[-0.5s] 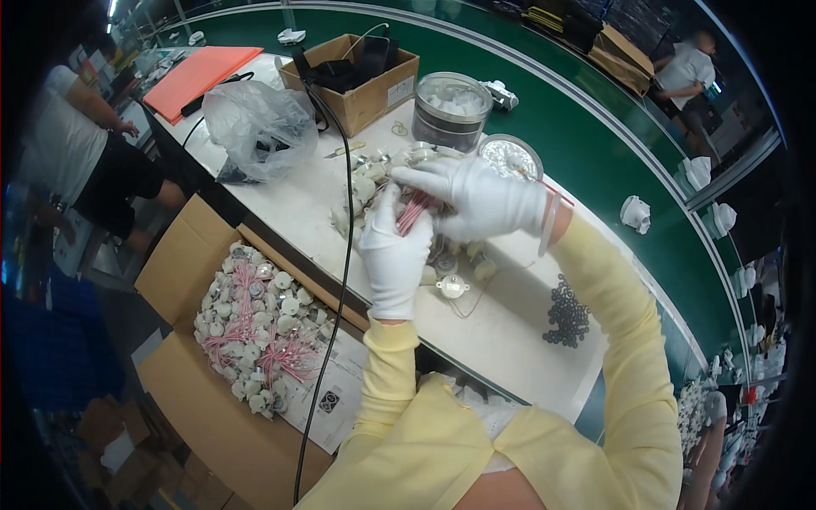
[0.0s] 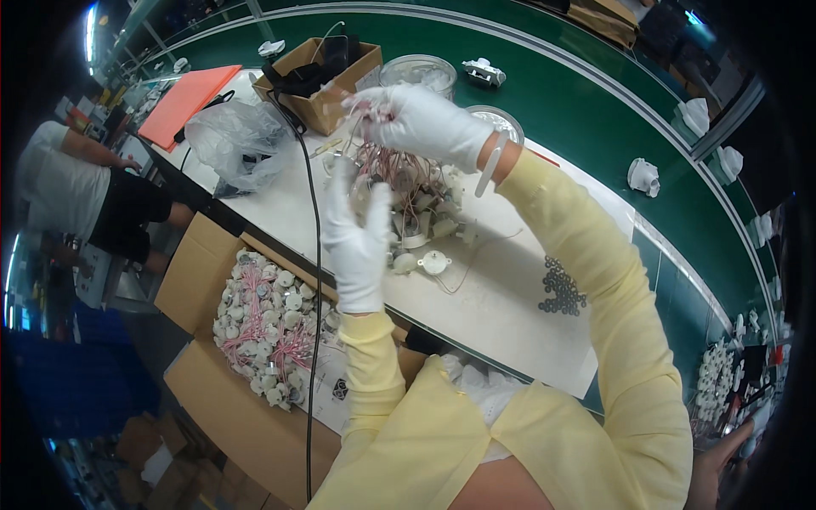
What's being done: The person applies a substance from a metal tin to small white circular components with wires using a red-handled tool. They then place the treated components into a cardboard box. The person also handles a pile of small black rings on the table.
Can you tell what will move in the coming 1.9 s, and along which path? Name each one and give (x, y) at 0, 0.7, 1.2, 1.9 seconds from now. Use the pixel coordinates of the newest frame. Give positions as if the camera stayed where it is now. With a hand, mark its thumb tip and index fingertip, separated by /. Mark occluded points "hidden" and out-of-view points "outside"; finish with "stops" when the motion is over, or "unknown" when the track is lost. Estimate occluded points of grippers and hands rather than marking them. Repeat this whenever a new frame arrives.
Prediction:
single white round component with wires: (435, 263) (476, 237) (441, 214) hidden
left hand: (379, 191)/(343, 158) (443, 232)/(405, 203) (462, 270)/(432, 224) (467, 143)/(453, 124)
right hand: (373, 125)/(352, 108) (481, 247)/(475, 226) (441, 233)/(427, 208) unknown

